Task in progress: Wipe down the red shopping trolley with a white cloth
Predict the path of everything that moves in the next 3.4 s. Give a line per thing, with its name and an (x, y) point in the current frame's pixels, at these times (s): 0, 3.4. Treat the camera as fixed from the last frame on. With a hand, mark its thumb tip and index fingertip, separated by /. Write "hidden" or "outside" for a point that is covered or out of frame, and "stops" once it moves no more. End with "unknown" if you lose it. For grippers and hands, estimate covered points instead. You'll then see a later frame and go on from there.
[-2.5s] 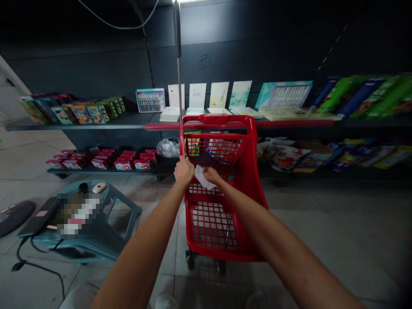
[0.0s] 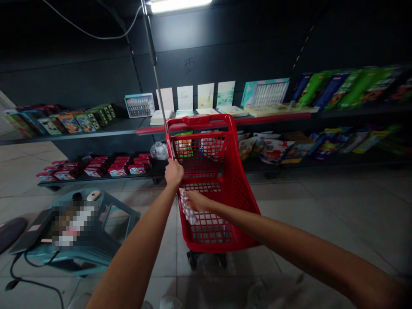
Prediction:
white cloth: (188, 208) (208, 240)
right hand: (181, 204)/(183, 203) (226, 243)/(229, 248)

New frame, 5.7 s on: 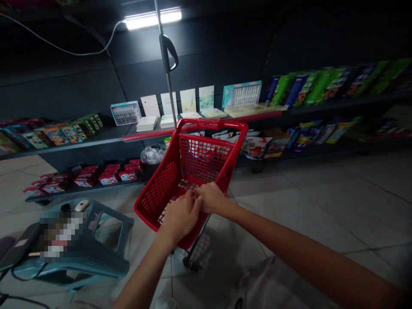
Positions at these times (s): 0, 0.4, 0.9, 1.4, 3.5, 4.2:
red shopping trolley: (190, 180) (192, 178) (196, 174) (201, 171) (201, 171) (196, 171)
white cloth: hidden (201, 179) (231, 177) (258, 175) (172, 233) (222, 198)
left hand: (200, 197)/(197, 197) (195, 203)/(194, 199) (195, 196)/(190, 210) (195, 192)/(189, 205) (188, 189)/(180, 202) (182, 189)/(177, 200)
right hand: (194, 199)/(197, 199) (213, 172)/(206, 172) unknown

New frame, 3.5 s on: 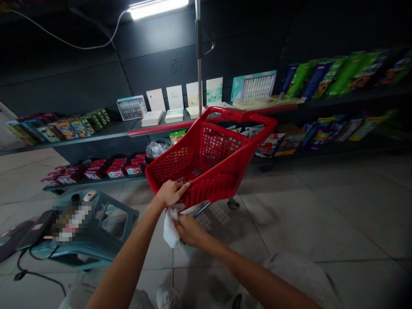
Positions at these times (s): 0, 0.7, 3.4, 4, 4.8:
red shopping trolley: (203, 167) (198, 167) (193, 163) (191, 165) (192, 172)
white cloth: (171, 227) (224, 195) hidden (256, 167) (222, 157)
left hand: (188, 184)/(180, 197) (183, 185)/(177, 196) (199, 166)/(191, 172) (191, 166)/(186, 175) (175, 172)/(174, 182)
right hand: (177, 217)/(175, 221) (225, 188)/(224, 189) unknown

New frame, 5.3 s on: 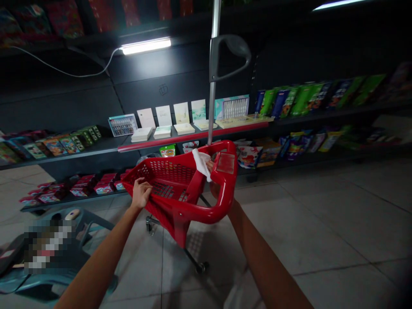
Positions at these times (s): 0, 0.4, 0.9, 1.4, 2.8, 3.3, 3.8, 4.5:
red shopping trolley: (179, 189) (179, 187) (178, 185) (175, 182) (162, 192) (151, 191) (130, 193) (139, 185)
white cloth: (211, 164) (219, 158) (252, 167) (276, 154) (208, 165) (218, 171) (199, 164) (163, 150)

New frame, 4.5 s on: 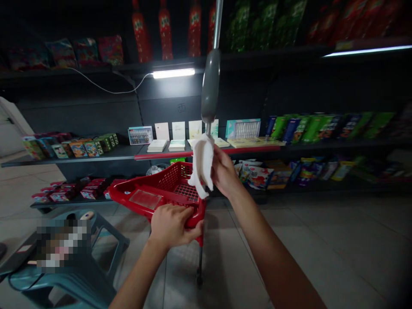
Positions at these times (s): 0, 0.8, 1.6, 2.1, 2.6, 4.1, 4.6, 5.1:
red shopping trolley: (171, 193) (192, 196) (190, 203) (192, 196) (197, 195) (199, 191) (198, 189) (199, 192)
white cloth: (202, 165) (177, 201) (197, 205) (242, 191) (217, 205) (236, 202) (178, 224) (206, 231)
left hand: (200, 221)/(186, 223) (144, 222)/(146, 214) (188, 204)/(179, 206) (190, 198)/(176, 202) (197, 194)/(182, 198) (201, 192)/(186, 195) stops
right hand: (207, 152)/(202, 147) (191, 208)/(183, 205) (204, 206)/(197, 200) (248, 200)/(248, 195) (216, 206)/(215, 207) (228, 205)/(231, 204) (181, 236)/(175, 226) (204, 229)/(203, 228)

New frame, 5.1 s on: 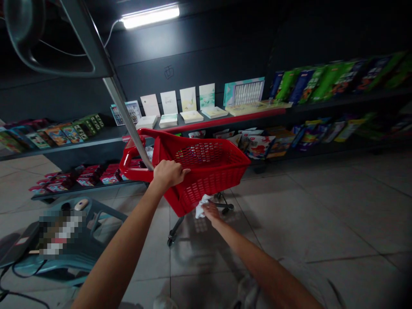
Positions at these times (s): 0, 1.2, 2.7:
white cloth: (203, 206) (252, 162) (245, 154)
left hand: (190, 170)/(177, 174) (187, 171)/(171, 177) (223, 187)/(210, 185)
right hand: (201, 205)/(200, 204) (252, 165)/(252, 165) (245, 158)/(244, 156)

